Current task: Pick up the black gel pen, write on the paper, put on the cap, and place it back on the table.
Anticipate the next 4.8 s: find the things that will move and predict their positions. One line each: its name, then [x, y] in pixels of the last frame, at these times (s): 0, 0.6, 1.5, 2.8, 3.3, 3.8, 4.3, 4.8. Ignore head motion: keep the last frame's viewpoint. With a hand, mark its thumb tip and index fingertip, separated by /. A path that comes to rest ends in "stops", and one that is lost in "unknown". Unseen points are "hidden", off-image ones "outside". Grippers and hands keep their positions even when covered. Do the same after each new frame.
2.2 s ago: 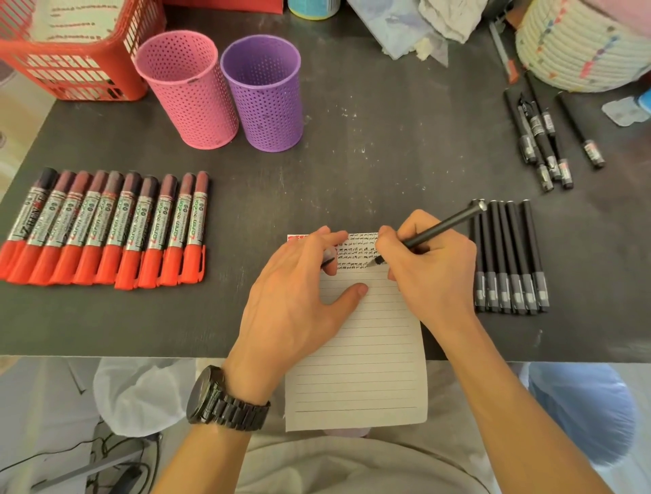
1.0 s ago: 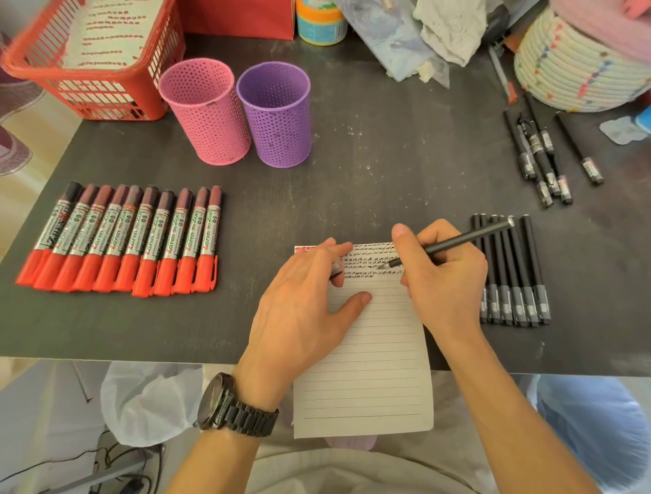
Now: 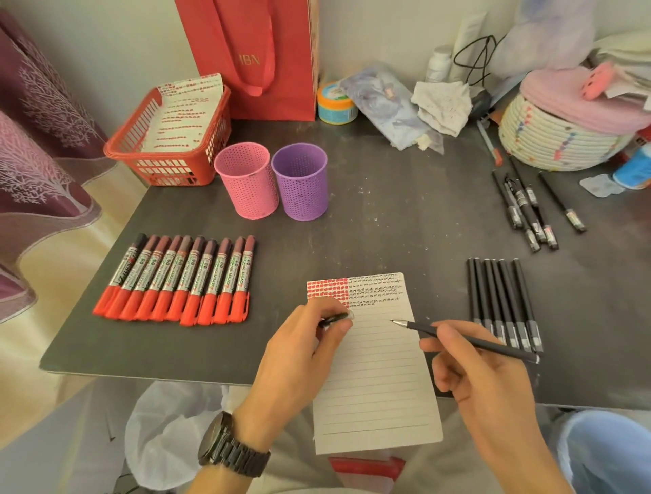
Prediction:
black gel pen: [466, 340] [457, 345] [466, 307] [538, 310] stops
black gel pen: [506, 200] [506, 200] [506, 200] [506, 200] [506, 200] [506, 200] [497, 194] [485, 196]
left hand: [349, 326]/[347, 313] [371, 333]/[371, 318] [413, 317]/[409, 276] [378, 319]/[362, 273] stops
right hand: [451, 333]/[432, 326] [437, 344]/[419, 332] [445, 302]/[439, 295] [535, 309]/[536, 291] [529, 311]/[534, 293] [520, 220]/[525, 214] [505, 206]/[521, 206] [487, 208]/[501, 226]

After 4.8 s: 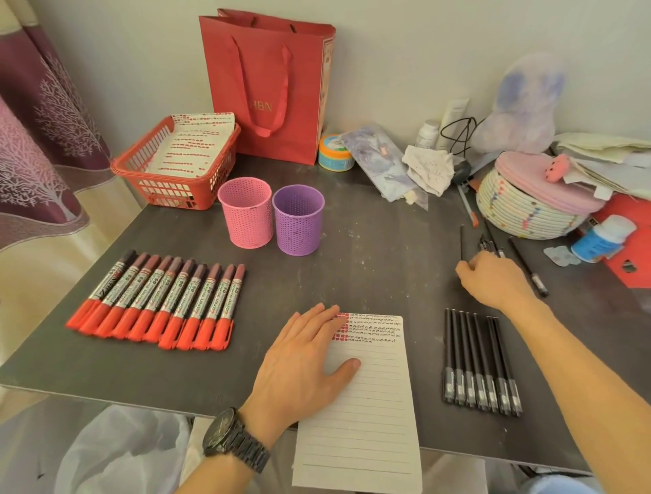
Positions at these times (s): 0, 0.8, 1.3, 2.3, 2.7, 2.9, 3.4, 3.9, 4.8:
black gel pen: [462, 253] [421, 379] [422, 382] [409, 338] [408, 337] [407, 336] [406, 337] [411, 338] [410, 349]
left hand: [358, 357]/[348, 311] [385, 375]/[362, 388] [400, 392]/[342, 398] [352, 369]/[339, 327] [350, 370]/[337, 326] [350, 370]/[336, 325] [351, 370]/[337, 325] [351, 370]/[339, 326] [340, 347]/[344, 328]
right hand: [463, 263]/[475, 282] [407, 373]/[390, 379] [413, 373]/[401, 379] [373, 327]/[381, 348] [372, 328]/[380, 348] [373, 330]/[379, 348] [374, 331]/[383, 349] [377, 324]/[386, 349] [389, 335]/[384, 339]

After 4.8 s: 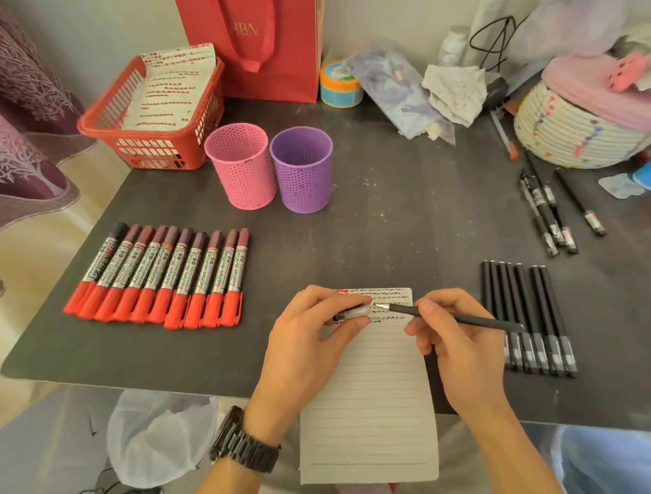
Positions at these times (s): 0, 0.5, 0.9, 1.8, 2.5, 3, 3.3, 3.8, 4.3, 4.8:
black gel pen: [451, 317] [416, 318] [412, 316] [627, 290] [578, 319] [571, 322] stops
clear-barrel gel pen: [537, 218] [537, 218] [537, 218] [537, 218] [537, 218] [537, 218] [537, 218] [537, 218] [529, 194] [509, 202]
left hand: [364, 316]/[368, 294] [367, 323]/[372, 302] [367, 328]/[367, 306] [367, 342]/[362, 294] [371, 341]/[364, 295] [369, 341]/[365, 297] [371, 340]/[365, 298] [376, 345]/[370, 301] [373, 335]/[364, 291] [370, 330]/[362, 291]
right hand: [423, 301]/[418, 307] [401, 307]/[393, 311] [402, 308]/[390, 309] [604, 297]/[607, 271] [571, 320]/[576, 304] [564, 319]/[569, 307] [562, 320]/[568, 307] [564, 263]/[568, 260] [532, 211]/[548, 211] [507, 189]/[506, 199]

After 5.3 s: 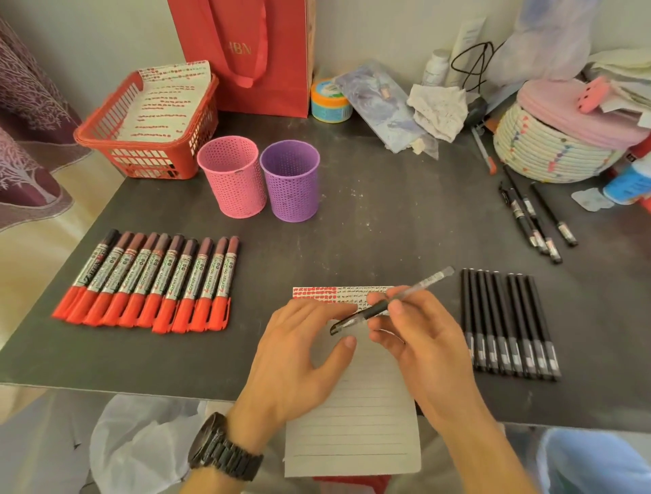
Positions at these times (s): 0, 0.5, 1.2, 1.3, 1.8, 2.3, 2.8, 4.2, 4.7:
clear-barrel gel pen: [392, 300] [390, 323] [455, 303] [461, 292] [441, 297] [434, 298] [432, 298] [457, 312] [429, 319]
left hand: [350, 333]/[355, 305] [348, 325]/[335, 348] [352, 335]/[337, 324] [349, 335]/[332, 323] [346, 337]/[331, 317] [348, 337]/[331, 319] [348, 336]/[331, 321] [351, 338]/[334, 320] [328, 310]/[340, 311]
right hand: [392, 302]/[383, 297] [379, 320]/[373, 326] [426, 275]/[411, 279] [412, 260]/[411, 284] [396, 285]/[407, 312] [391, 286]/[399, 312] [391, 288]/[397, 311] [405, 280]/[406, 297] [408, 308]/[403, 312]

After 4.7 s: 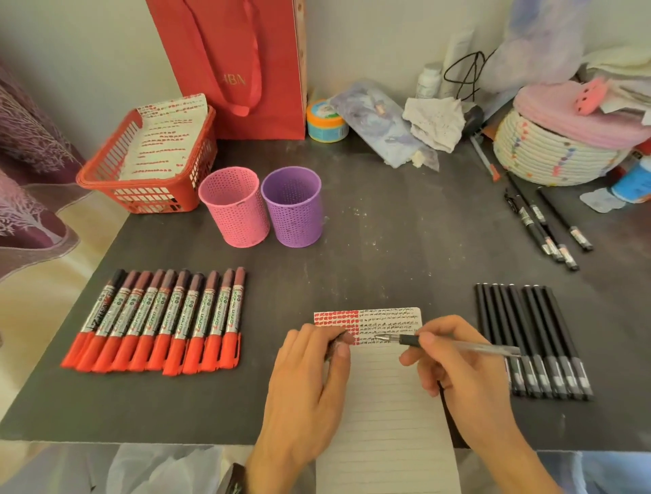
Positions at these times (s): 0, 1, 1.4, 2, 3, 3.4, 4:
clear-barrel gel pen: [448, 344] [409, 347] [479, 330] [602, 337] [585, 350] [581, 346] [581, 346]
black retractable pen: [528, 221] [528, 221] [528, 221] [528, 221] [528, 221] [524, 208] [499, 217]
left hand: [341, 343]/[354, 342] [366, 367]/[360, 335] [362, 363]/[351, 320] [370, 361]/[359, 319] [370, 364]/[361, 325] stops
right hand: [425, 335]/[420, 341] [389, 345]/[381, 342] [469, 327]/[449, 321] [579, 327]/[592, 315] [579, 330]/[581, 326] [528, 224]/[536, 214] [502, 205]/[496, 215]

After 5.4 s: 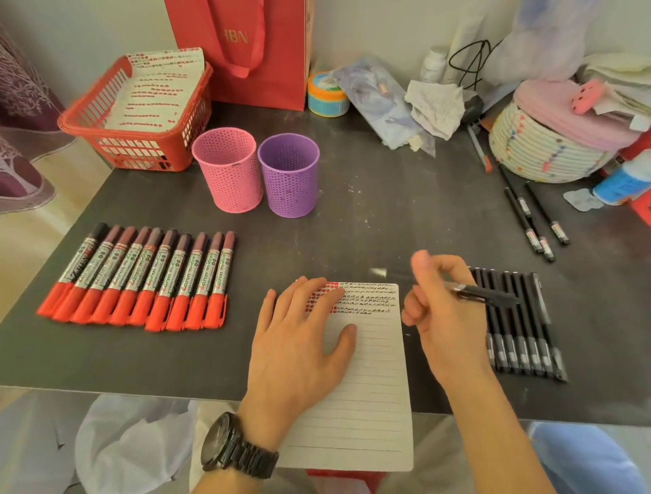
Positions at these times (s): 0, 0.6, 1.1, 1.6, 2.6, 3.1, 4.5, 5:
black retractable pen: [448, 287] [434, 302] [428, 304] [423, 389] [482, 442] outside [570, 471] [576, 471]
left hand: [348, 328]/[340, 294] [350, 322]/[332, 289] [350, 323]/[330, 290] [348, 317]/[332, 284] [370, 323]/[353, 270] [448, 307]/[461, 250] outside outside
right hand: [419, 252]/[420, 278] [385, 282]/[397, 308] [383, 287]/[395, 306] [354, 374]/[381, 393] [517, 355]/[511, 410] outside/[613, 416] [559, 473]/[564, 493] [576, 485]/[571, 483]

